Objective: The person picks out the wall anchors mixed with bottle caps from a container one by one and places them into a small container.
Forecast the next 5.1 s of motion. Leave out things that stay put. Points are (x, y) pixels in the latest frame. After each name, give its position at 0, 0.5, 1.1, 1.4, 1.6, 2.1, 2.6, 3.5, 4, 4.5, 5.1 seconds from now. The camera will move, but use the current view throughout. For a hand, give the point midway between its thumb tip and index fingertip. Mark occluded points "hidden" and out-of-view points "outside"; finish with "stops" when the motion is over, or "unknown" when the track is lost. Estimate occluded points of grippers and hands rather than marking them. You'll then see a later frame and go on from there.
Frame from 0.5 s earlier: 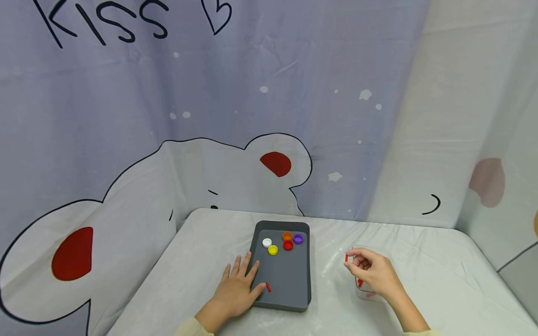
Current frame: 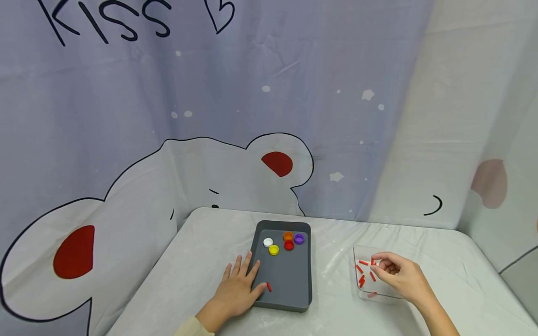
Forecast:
small red wall anchor: (372, 261) (384, 267) (386, 291) stops
right hand: (366, 262) (377, 266) (372, 266) (349, 265) (335, 263) (302, 266) (283, 270) (268, 278) (266, 284) stops

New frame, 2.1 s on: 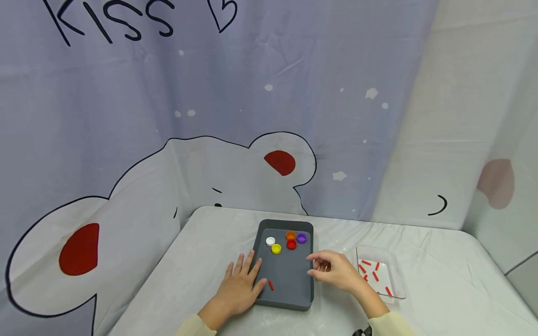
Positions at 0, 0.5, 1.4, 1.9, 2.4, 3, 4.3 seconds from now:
small red wall anchor: (272, 285) (272, 285) (272, 285) (272, 285) (272, 285) (275, 282) (318, 261)
right hand: (304, 265) (285, 269) (270, 277) (268, 283) (268, 284) (272, 283) (314, 261)

